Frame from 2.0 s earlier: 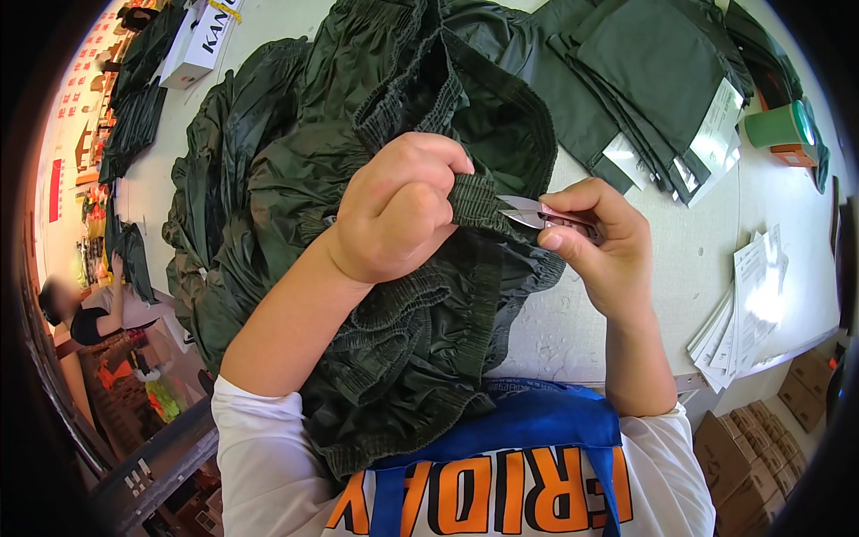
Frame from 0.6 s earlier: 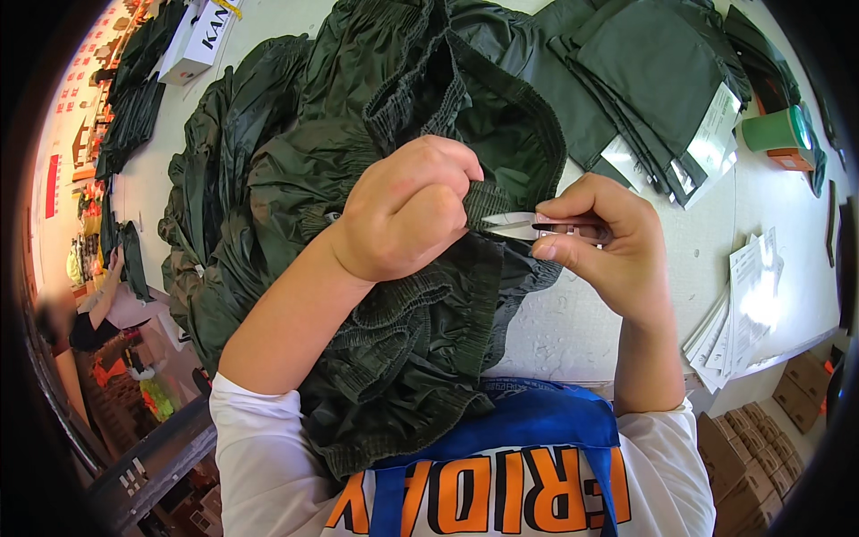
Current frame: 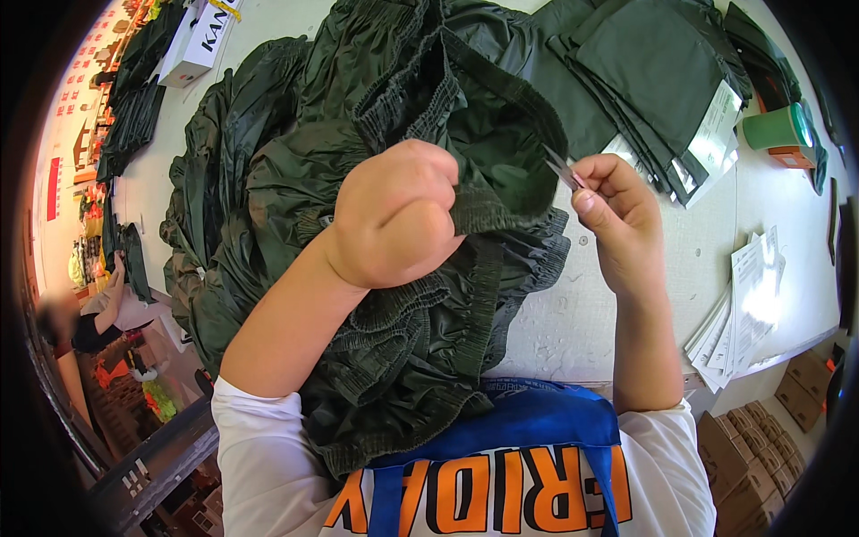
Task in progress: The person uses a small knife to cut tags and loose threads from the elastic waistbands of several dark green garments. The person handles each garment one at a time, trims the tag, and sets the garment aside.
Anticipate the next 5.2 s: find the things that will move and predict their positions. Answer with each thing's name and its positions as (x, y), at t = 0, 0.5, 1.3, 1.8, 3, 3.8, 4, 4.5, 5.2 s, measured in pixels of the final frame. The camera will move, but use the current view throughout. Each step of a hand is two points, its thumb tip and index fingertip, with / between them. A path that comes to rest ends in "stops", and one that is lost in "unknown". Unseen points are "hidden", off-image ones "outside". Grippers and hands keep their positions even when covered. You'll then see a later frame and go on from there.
small metal thread snips: (570, 176) (586, 207) (534, 295) (455, 348) (492, 146) (461, 35) (447, 57) (419, 83) (445, 91)
dark green elastic-waist garment: (490, 181) (497, 186) (474, 214) (433, 240) (367, 303) stops
dark green elastic-waist garment: (403, 97) (403, 97) (403, 97) (433, 118) (436, 131) (440, 175) (372, 245) stops
dark green elastic-waist garment: hidden hidden hidden (407, 32) (407, 32) (412, 59) (410, 48) (382, 54) (376, 71)
left hand: (458, 204)/(430, 223) (469, 241)/(449, 239) (412, 151)/(434, 106) (451, 167)/(442, 141) (439, 172)/(444, 129) (459, 190)/(473, 158) (366, 79)/(389, 47) (364, 83)/(368, 54) (344, 91)/(363, 55)
right hand: (572, 199)/(570, 171) (574, 203)/(566, 192) (532, 272)/(531, 263) (461, 315)/(460, 300) (483, 164)/(497, 144) (440, 49)/(451, 62) (419, 79)/(438, 87) (414, 107)/(404, 108) (434, 117)/(449, 80)

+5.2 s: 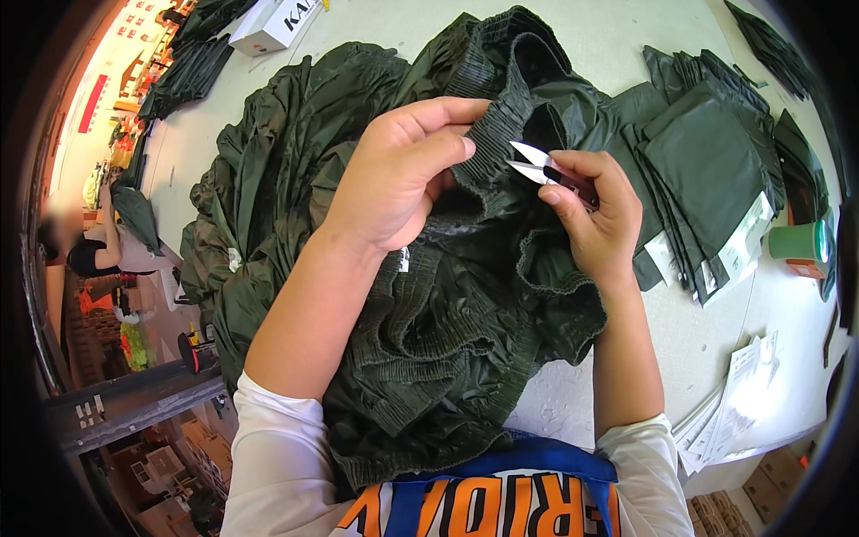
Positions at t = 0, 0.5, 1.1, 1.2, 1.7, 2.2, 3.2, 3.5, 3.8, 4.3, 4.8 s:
small metal thread snips: (550, 170) (537, 161) (564, 145) (583, 149) (635, 144) (645, 151) (564, 201) (581, 196) (576, 198) (589, 210) (573, 212)
dark green elastic-waist garment: (503, 134) (506, 138) (514, 139) (515, 141) (523, 148) (528, 149) (539, 161) (548, 165) (550, 164) stops
left hand: (469, 142)/(490, 110) (477, 146)/(496, 111) (489, 152)/(507, 117) (489, 157)/(507, 121) (492, 165)/(507, 121) (494, 161)/(515, 126) (523, 200)/(528, 149) (527, 202)/(530, 153) (534, 213)/(530, 157) (528, 214)/(531, 168) (530, 220)/(544, 181)
right hand: (535, 191)/(556, 161) (527, 179)/(548, 154) (544, 169)/(568, 136) (543, 165)/(570, 127) (588, 140)/(591, 134) (623, 147)/(600, 156) (564, 224)/(590, 199) (579, 218)/(604, 195) (574, 218)/(596, 196) (580, 230)/(606, 208) (573, 227)/(591, 216)

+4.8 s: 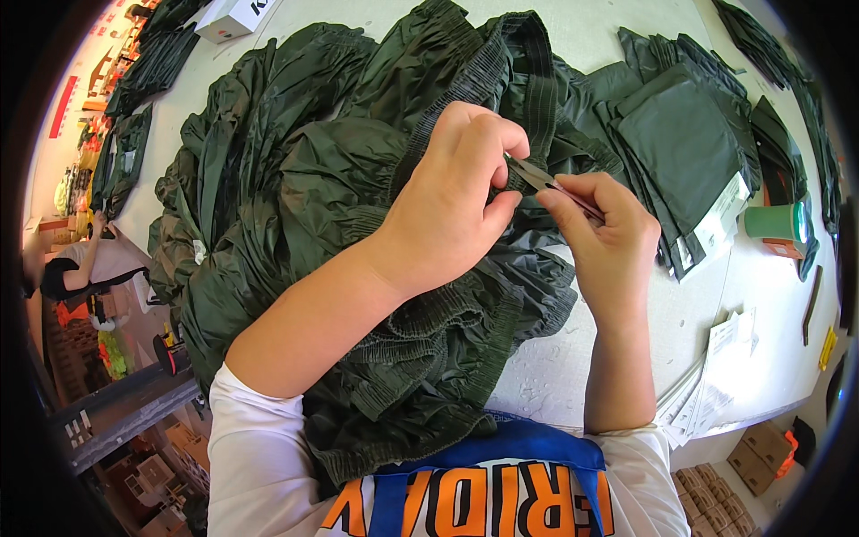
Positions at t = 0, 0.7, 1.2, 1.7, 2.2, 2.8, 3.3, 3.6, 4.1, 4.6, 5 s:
small metal thread snips: (548, 184) (603, 117) (476, 125) (429, 281) (380, 324) (494, 196) (420, 184) (409, 186) (428, 221) (419, 208) (450, 185)
dark green elastic-waist garment: (530, 134) (527, 132) (435, 147) (370, 288) (361, 306) stops
dark green elastic-waist garment: hidden (431, 35) (431, 35) (351, 114) (379, 142) (346, 165) (344, 175) (342, 169) (343, 177) (340, 176) (349, 168)
left hand: (502, 193)/(517, 151) (506, 206)/(509, 143) (390, 31)/(388, 22) (333, 96)/(341, 87) (308, 144)/(306, 102) (340, 179)/(335, 165) (344, 173)/(361, 168) (347, 174)/(365, 172) (347, 172)/(371, 170) (335, 169)/(369, 162) (364, 203)/(358, 158)
right hand: (548, 199)/(566, 188) (592, 117)/(566, 125) (466, 142)/(456, 142) (425, 280)/(410, 256) (397, 313)/(381, 279) (458, 204)/(462, 150) (426, 202)/(425, 158) (413, 209)/(415, 163) (426, 244)/(435, 200) (415, 232)/(426, 196) (438, 218)/(457, 167)

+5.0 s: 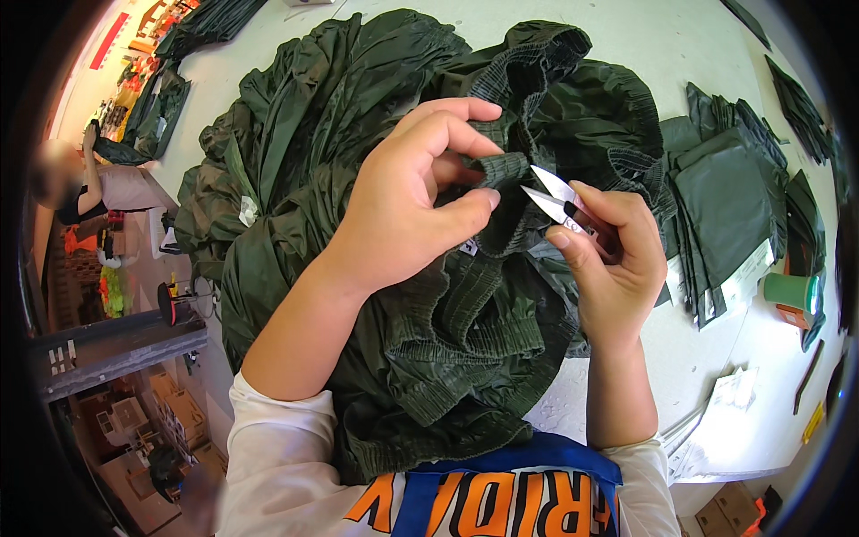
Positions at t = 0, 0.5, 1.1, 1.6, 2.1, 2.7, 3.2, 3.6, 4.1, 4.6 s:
small metal thread snips: (565, 205) (541, 195) (598, 163) (484, 192) (619, 223) (562, 188) (597, 149) (630, 119) (619, 91) (612, 122)
dark green elastic-waist garment: (510, 168) (517, 167) (525, 166) (439, 223) (497, 261) stops
dark green elastic-waist garment: (607, 121) (607, 121) (607, 121) (607, 121) (551, 122) (534, 142) (530, 145) (523, 134) (529, 118) (515, 151)
right hand: (546, 232)/(575, 191) (521, 223)/(550, 185) (569, 183)/(584, 157) (441, 212)/(464, 155) (590, 229)/(588, 189) (550, 203)/(572, 189) (545, 204)/(581, 115) (609, 137)/(606, 134) (604, 114)/(579, 98) (599, 145)/(591, 141)

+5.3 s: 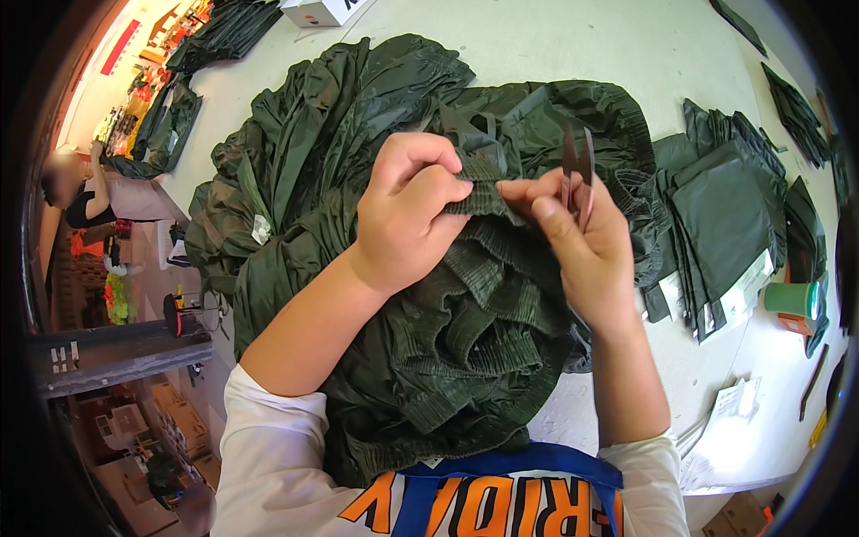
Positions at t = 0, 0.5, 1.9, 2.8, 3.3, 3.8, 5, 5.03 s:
small metal thread snips: (578, 175) (534, 213) (529, 232) (541, 253) (540, 256) (548, 255) (621, 217) (616, 228)
dark green elastic-waist garment: (497, 188) (493, 200) (496, 209) (505, 208) (506, 208) (508, 207) (589, 156) (590, 159)
left hand: (461, 203)/(458, 196) (474, 226)/(459, 218) (477, 228)/(467, 223) (477, 227)/(467, 226) (475, 230)/(465, 223) (474, 228)/(465, 223) (551, 187)/(539, 155) (551, 188)/(540, 153)
right hand: (542, 199)/(532, 192) (502, 243)/(486, 205) (520, 253)/(532, 233) (532, 277)/(546, 245) (534, 274)/(553, 243) (538, 274)/(556, 244) (603, 214)/(568, 219) (588, 231)/(558, 236)

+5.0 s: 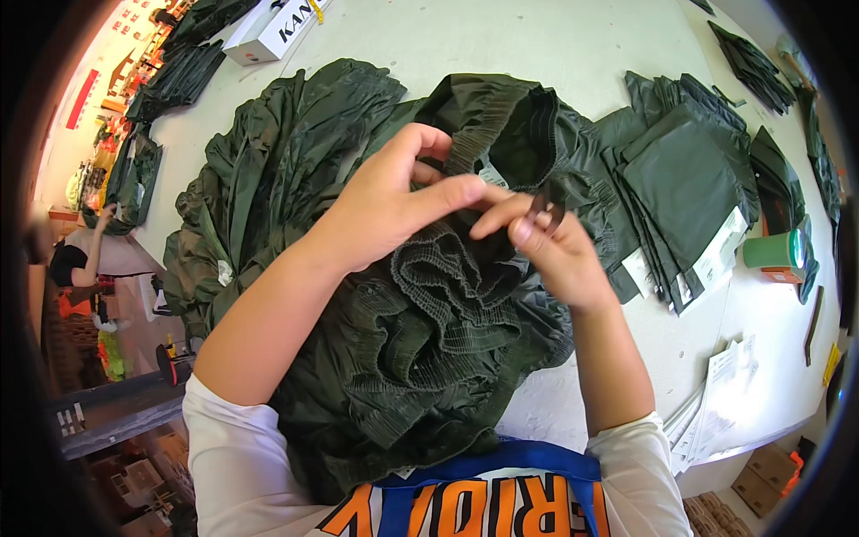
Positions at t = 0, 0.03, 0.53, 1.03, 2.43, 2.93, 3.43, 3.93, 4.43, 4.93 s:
small metal thread snips: (545, 209) (540, 222) (611, 227) (621, 195) (607, 214) (533, 204) (641, 170) (489, 388) (570, 318) (538, 385)
dark green elastic-waist garment: (497, 154) (497, 157) (458, 170) (465, 168) (495, 170) (499, 169) (530, 263) (446, 330) (471, 327) (471, 327)
dark green elastic-waist garment: hidden hidden hidden hidden hidden hidden (514, 116) (533, 183) (558, 210) (554, 230)
left hand: (466, 193)/(455, 162) (468, 193)/(456, 160) (382, 159)/(409, 143) (358, 154)/(397, 140) (478, 215)/(484, 202) (476, 215)/(484, 206) (469, 420)/(476, 416) (530, 182)/(515, 134) (557, 205)/(547, 199) (502, 182)/(518, 168)
right hand: (523, 210)/(490, 221) (508, 231)/(481, 240) (583, 217)/(558, 201) (602, 192)/(581, 174) (596, 221)/(579, 189) (530, 219)/(539, 188) (621, 160)/(579, 123) (470, 369)/(435, 350) (573, 284)/(569, 260) (535, 349)/(531, 314)

